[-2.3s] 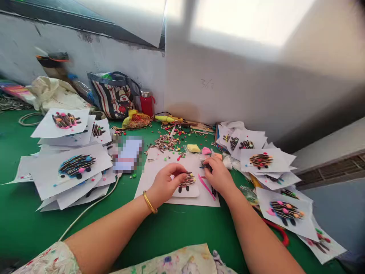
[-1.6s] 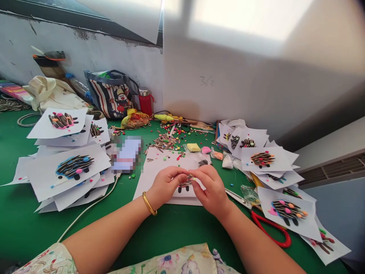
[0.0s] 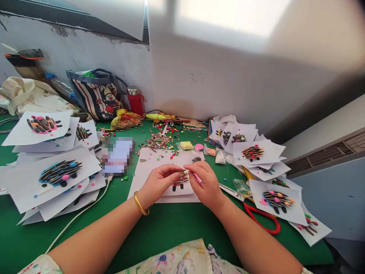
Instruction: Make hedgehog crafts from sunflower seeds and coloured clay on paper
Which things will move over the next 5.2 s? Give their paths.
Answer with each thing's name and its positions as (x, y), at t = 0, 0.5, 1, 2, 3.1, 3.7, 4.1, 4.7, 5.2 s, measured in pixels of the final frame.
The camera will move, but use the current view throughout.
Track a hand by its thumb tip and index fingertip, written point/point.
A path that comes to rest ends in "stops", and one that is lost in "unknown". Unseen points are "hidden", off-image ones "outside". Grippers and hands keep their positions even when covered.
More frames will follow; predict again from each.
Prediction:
small pink clay piece: (182, 170) (175, 169) (180, 176) (182, 171) (174, 169) (174, 170) (175, 174) (176, 178) (176, 178)
left hand: (182, 174)/(182, 173) (176, 166)/(180, 171) (182, 176)/(177, 175) (182, 173)/(182, 173) (174, 165)/(178, 173) (176, 167)/(175, 174) (185, 180)/(179, 183) (171, 164)/(174, 167) (171, 167)/(173, 167)
right hand: (191, 174)/(183, 167) (191, 172)/(183, 166) (189, 175)/(182, 168) (188, 176)/(181, 169) (188, 176)/(180, 169) (189, 175)/(182, 167) (179, 183)/(175, 177) (186, 175)/(184, 174) (185, 176)/(182, 175)

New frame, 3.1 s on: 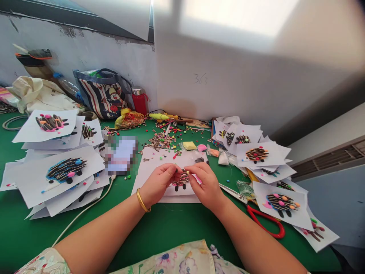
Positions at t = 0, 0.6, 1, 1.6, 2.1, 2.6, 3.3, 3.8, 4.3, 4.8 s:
small pink clay piece: (177, 169) (177, 170) (178, 173) (178, 178) stops
left hand: (178, 165)/(181, 173) (179, 167)/(178, 174) (188, 180)/(182, 183) (174, 164)/(176, 167) (173, 166)/(176, 166) (173, 166)/(176, 167) (173, 167)/(176, 168) (173, 166)/(176, 168) (173, 166)/(176, 167) (173, 163)/(174, 165)
right hand: (191, 176)/(184, 169) (192, 175)/(186, 167) (182, 183)/(178, 176) (189, 175)/(186, 174) (187, 176)/(184, 175) (187, 176)/(186, 175) (187, 176)/(185, 176) (187, 176)/(183, 175) (187, 176)/(184, 175) (219, 154)/(214, 153)

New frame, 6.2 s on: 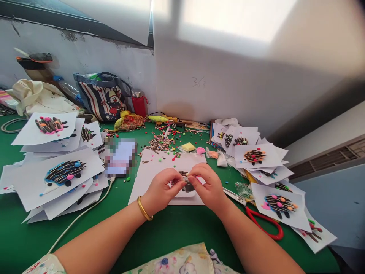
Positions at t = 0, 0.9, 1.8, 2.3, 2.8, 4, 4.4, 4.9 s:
black clay in clear bag: (188, 185) (181, 189) (180, 190) (181, 185) (182, 182) (178, 191) stops
left hand: (184, 180)/(181, 185) (182, 179)/(181, 181) (180, 178)/(181, 182) (187, 179)/(184, 178) (187, 176)/(184, 173) (182, 178)/(181, 182) (183, 181)/(182, 186) (181, 177)/(180, 178)
right hand: (192, 177)/(190, 178) (187, 181)/(188, 185) (185, 181)/(187, 184) (192, 173)/(192, 178) (193, 172)/(195, 174) (188, 184)/(188, 186) (187, 186)/(188, 188) (190, 185)/(191, 187)

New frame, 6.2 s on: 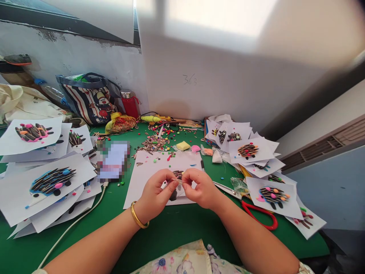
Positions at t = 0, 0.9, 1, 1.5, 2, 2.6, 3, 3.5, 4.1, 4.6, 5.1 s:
black clay in clear bag: (174, 193) (171, 187) (171, 187) (173, 188) (174, 193) (173, 192) (183, 179) hidden hidden (219, 170) (219, 170)
pink clay in clear bag: (196, 148) (196, 148) (196, 148) (196, 148) (196, 148) (196, 148) (196, 148) (196, 149) (187, 160) (182, 175) (182, 176)
left hand: (177, 181)/(176, 184) (172, 175)/(171, 177) (172, 176)/(171, 177) (173, 178)/(173, 180) (179, 182)/(180, 182) (175, 180)/(175, 183) (172, 174)/(172, 167) (165, 165)/(168, 164) (170, 169)/(169, 165) (178, 177)/(174, 172) (169, 175)/(179, 174)
right hand: (186, 186)/(185, 187) (184, 180)/(184, 183) (184, 179)/(185, 184) (183, 183)/(184, 184) (184, 183)/(185, 187) (185, 182)/(185, 187) (196, 168)/(193, 170) (205, 155)/(201, 151) (187, 163)/(184, 158) (183, 178)/(177, 168) (182, 177)/(177, 173)

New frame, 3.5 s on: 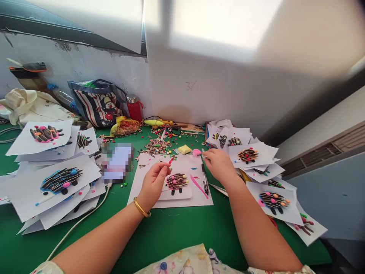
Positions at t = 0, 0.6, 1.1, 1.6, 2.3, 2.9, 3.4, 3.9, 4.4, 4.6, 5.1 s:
pink clay in clear bag: (197, 153) (188, 163) (183, 177) (183, 178) (184, 175) (185, 178) (182, 177) (181, 179) (183, 180) (187, 178) (195, 157)
left hand: (167, 167)/(170, 166) (172, 171)/(172, 168) (179, 179)/(176, 174) (171, 177)/(180, 176) (174, 177)/(182, 176) (181, 182)/(183, 182) (176, 182)/(179, 178) (178, 182)/(180, 180) (178, 182)/(181, 180) (175, 181)/(179, 179) (175, 177)/(178, 175)
right hand: (206, 159)/(202, 155) (189, 166)/(186, 161) (184, 180)/(179, 170) (184, 180)/(179, 175) (186, 179)/(183, 172) (183, 180)/(183, 178) (184, 179)/(184, 177) (183, 181)/(181, 181) (184, 181)/(181, 181) (188, 178)/(185, 178) (198, 165)/(194, 157)

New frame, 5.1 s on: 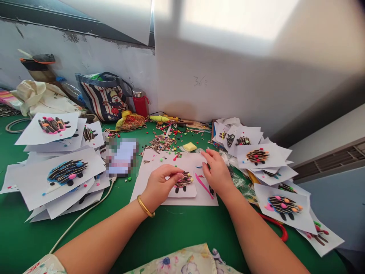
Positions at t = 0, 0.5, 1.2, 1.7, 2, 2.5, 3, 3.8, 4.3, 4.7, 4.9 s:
pink clay in clear bag: (202, 155) (203, 163) stops
left hand: (181, 174)/(183, 172) (183, 174)/(187, 173) (184, 179)/(188, 171) (182, 175)/(182, 177) (182, 176)/(183, 172) (181, 175)/(182, 176) (187, 182)/(185, 189) (184, 178)/(184, 186) (186, 181)/(181, 184) (185, 179)/(183, 183) (186, 181)/(181, 186)
right hand: (204, 164)/(200, 155) (193, 176)/(186, 165) (190, 179)/(183, 173) (188, 182)/(181, 174) (189, 179)/(183, 173) (190, 179)/(184, 172) (184, 186)/(180, 181) (186, 184)/(180, 177) stops

